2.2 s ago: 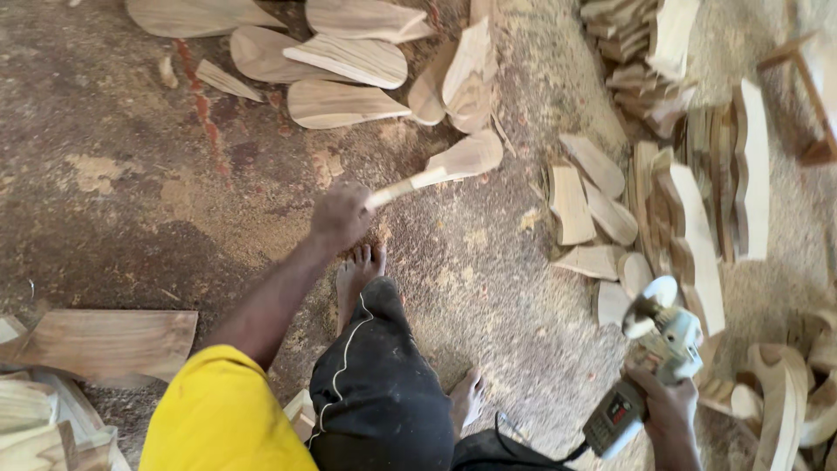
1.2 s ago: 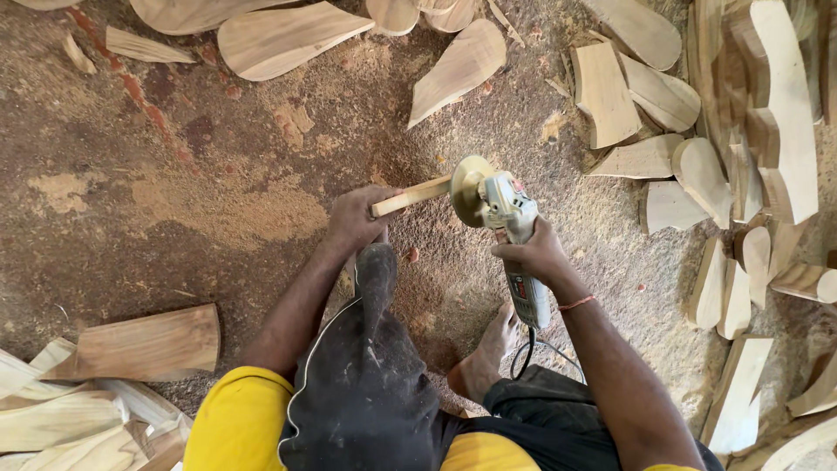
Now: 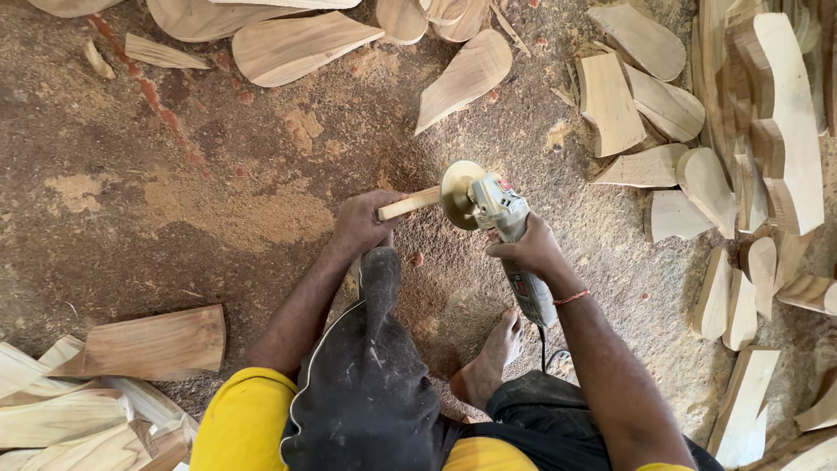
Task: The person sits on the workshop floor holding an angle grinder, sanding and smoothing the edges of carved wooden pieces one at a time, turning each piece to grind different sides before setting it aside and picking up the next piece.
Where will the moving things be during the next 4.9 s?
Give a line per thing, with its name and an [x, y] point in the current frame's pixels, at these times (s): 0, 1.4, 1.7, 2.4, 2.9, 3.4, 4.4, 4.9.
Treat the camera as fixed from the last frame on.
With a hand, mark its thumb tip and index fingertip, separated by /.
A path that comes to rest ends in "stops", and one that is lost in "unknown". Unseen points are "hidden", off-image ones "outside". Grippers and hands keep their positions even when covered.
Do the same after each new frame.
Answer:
angle grinder: [507, 235] [533, 232] [552, 219] [534, 244] [519, 243] [518, 237] [536, 200] [524, 231]
notched wooden piece: [416, 200] [426, 196] [432, 195] [444, 200] [435, 210] [435, 210] [454, 195] [440, 206]
left hand: [403, 217]/[403, 200] [406, 215]/[409, 197] [407, 216]/[410, 198] [428, 216]/[432, 205] [434, 214]/[437, 202] stops
right hand: [491, 253]/[509, 226] [512, 249]/[534, 219] [532, 239]/[558, 219] [514, 269]/[530, 242] [502, 268]/[525, 229] [503, 265]/[526, 227] [534, 238]/[562, 205] [510, 260]/[530, 220]

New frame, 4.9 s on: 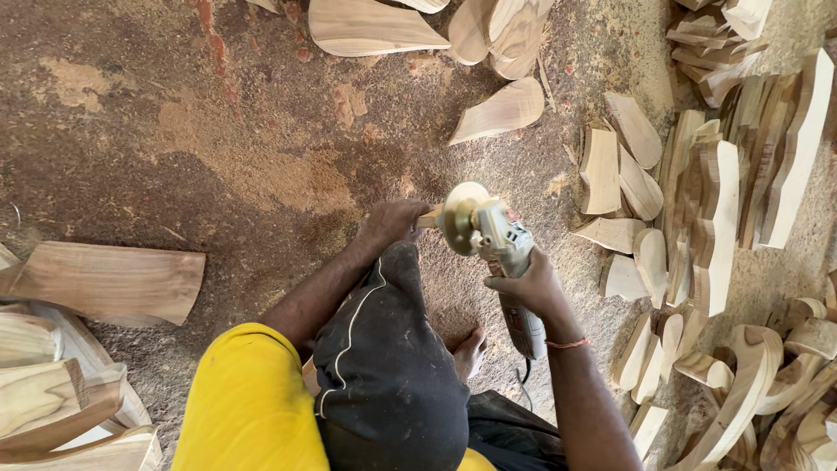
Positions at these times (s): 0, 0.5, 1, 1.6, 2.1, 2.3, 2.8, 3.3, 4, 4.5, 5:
angle grinder: [507, 259] [512, 249] [525, 236] [557, 286] [544, 280] [542, 281] [542, 280] [535, 281] [515, 283] [467, 268] [474, 276]
notched wooden piece: [432, 217] [438, 216] [445, 212] [438, 190] [425, 183] [433, 187] [424, 178] [411, 183] [378, 204] stops
left hand: [425, 221]/[432, 210] [428, 226]/[434, 210] [427, 223]/[434, 207] [420, 198]/[410, 169] [395, 199]/[373, 165] [401, 207]/[391, 180] [396, 198]/[402, 194] [389, 183]/[373, 157] [368, 215]/[369, 201] [379, 206]/[368, 201] [376, 210]/[367, 199]
right hand: [490, 282]/[512, 251] [496, 279]/[522, 247] [511, 268]/[539, 238] [533, 296]/[557, 286] [519, 292]/[535, 285] [517, 293]/[537, 286] [517, 294]/[532, 286] [511, 294]/[529, 286] [496, 292]/[506, 282] [450, 284]/[460, 270] [455, 285]/[464, 274]

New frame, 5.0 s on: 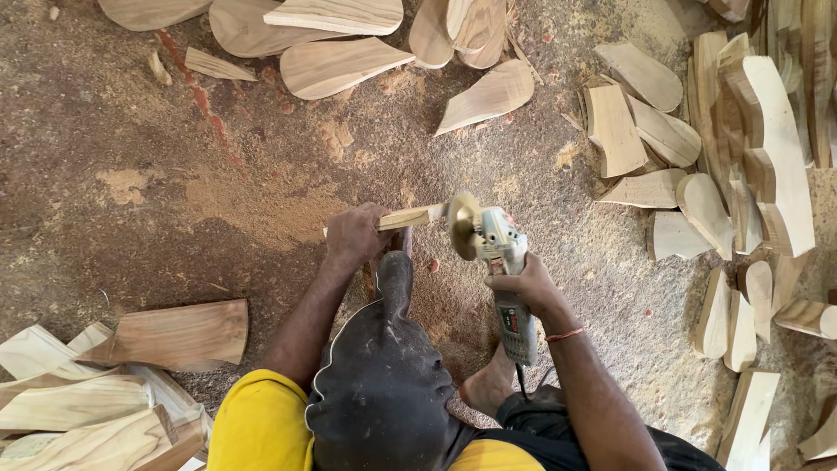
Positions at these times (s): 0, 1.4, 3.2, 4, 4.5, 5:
angle grinder: [505, 268] [490, 269] [568, 247] [592, 285] [570, 282] [561, 283]
notched wooden piece: [392, 220] [393, 218] [94, 389] hidden hidden hidden
teardrop-shaped wooden piece: [488, 97] [488, 97] [488, 97] [461, 133] [415, 175] [403, 203]
left hand: [396, 226]/[386, 217] [398, 221]/[390, 218] [136, 343]/[87, 341] [431, 159]/[429, 150] [405, 186]/[399, 160] [402, 209]/[394, 209]
right hand: [486, 282]/[495, 268] [480, 287]/[487, 270] [555, 249]/[560, 235] [577, 288]/[582, 275] [552, 287]/[560, 277] [543, 293]/[554, 279]

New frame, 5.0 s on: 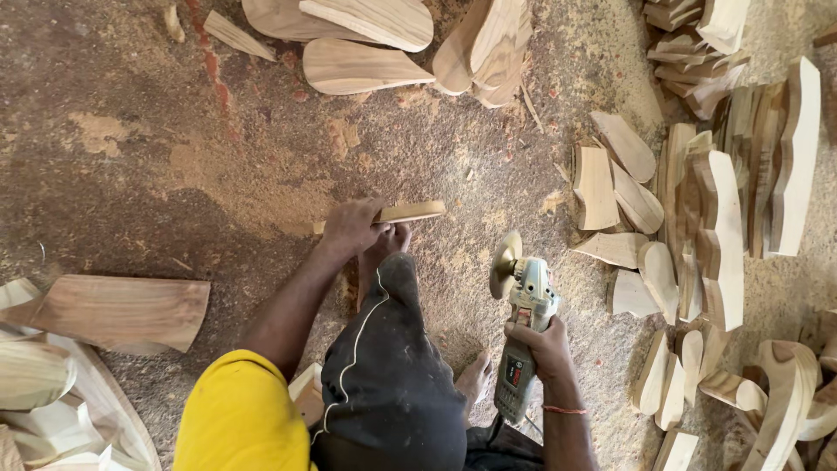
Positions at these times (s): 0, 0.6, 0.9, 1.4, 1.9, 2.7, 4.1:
angle grinder: [526, 321] [514, 287] [493, 288] [502, 301] [488, 297] [474, 271] [529, 302]
left hand: [385, 221]/[377, 219] [396, 234]/[387, 229] [394, 233]/[387, 229] [392, 238]/[386, 233] [391, 235]/[387, 228] [389, 232]/[383, 226] [393, 227]/[385, 221]
right hand: [508, 328]/[519, 316] [493, 314]/[513, 293] [476, 310]/[494, 292] [485, 308]/[491, 294] [475, 299]/[476, 288] [468, 313]/[489, 279] [506, 313]/[518, 302]

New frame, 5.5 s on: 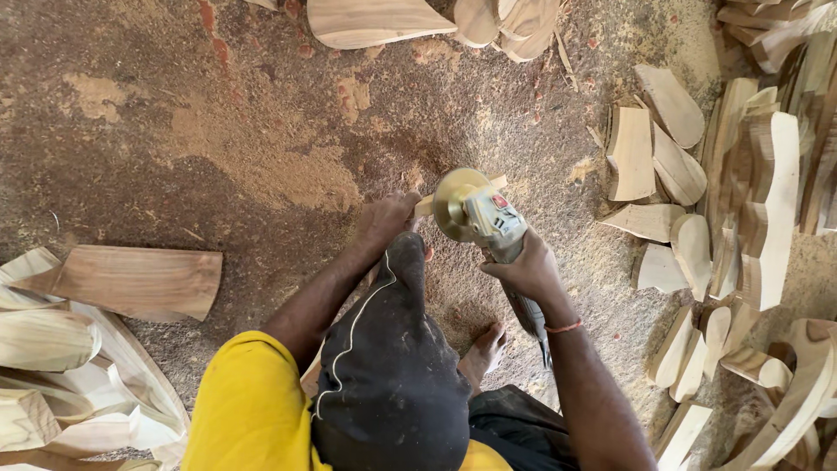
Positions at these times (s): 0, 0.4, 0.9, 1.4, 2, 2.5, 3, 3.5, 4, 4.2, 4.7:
angle grinder: [500, 238] [507, 229] [497, 229] [515, 221] [555, 231] [531, 247] [534, 249] [520, 242] [530, 255] stops
teardrop-shaped wooden piece: [429, 205] [434, 203] [427, 205] [440, 201] [453, 194] [442, 197] [434, 198] [421, 198] [431, 196] [435, 196] [442, 191]
left hand: [414, 210]/[412, 206] [416, 211]/[416, 202] [417, 211]/[419, 202] [418, 213]/[417, 202] [421, 214]/[419, 202] [409, 213]/[408, 203] [397, 220]/[400, 197] [387, 215]/[392, 194] [392, 214]/[396, 193] [393, 216]/[399, 194] [403, 209]/[400, 198]
right hand: [484, 269]/[510, 232] [496, 263]/[525, 229] [484, 264]/[512, 228] [506, 254]/[533, 222] [531, 249]/[554, 227] [511, 274]/[531, 250] [516, 256]/[520, 240] [502, 262]/[513, 239] [511, 262]/[517, 242] [517, 260]/[520, 241] [510, 277]/[518, 250]

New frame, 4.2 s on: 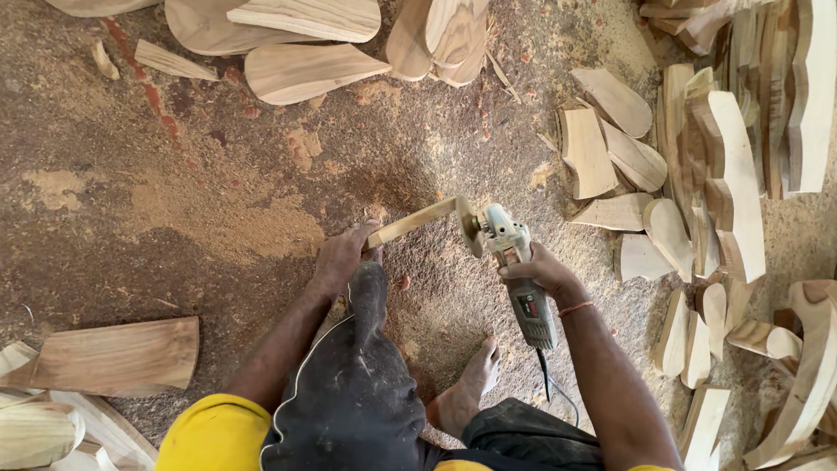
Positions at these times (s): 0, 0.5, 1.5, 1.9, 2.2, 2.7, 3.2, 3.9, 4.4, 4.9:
angle grinder: [515, 264] [508, 266] [542, 263] [481, 244] [483, 233] [487, 234] [484, 232] [510, 247] [512, 260] [505, 250]
left hand: [373, 249]/[375, 227] [380, 241]/[377, 230] [390, 240]/[383, 230] [388, 231]/[383, 237] [391, 230]/[384, 237] [389, 233]/[382, 237] [387, 233]/[383, 237] [386, 233]/[381, 237] [374, 240]/[370, 238] [374, 239]/[368, 238]
right hand: [499, 273]/[500, 253] [493, 291]/[498, 263] [521, 288]/[542, 267] [474, 283]/[493, 240] [481, 269]/[499, 227] [484, 271]/[503, 231] [484, 267]/[502, 230] [495, 279]/[514, 250] [492, 270]/[498, 249] [490, 274]/[494, 249]

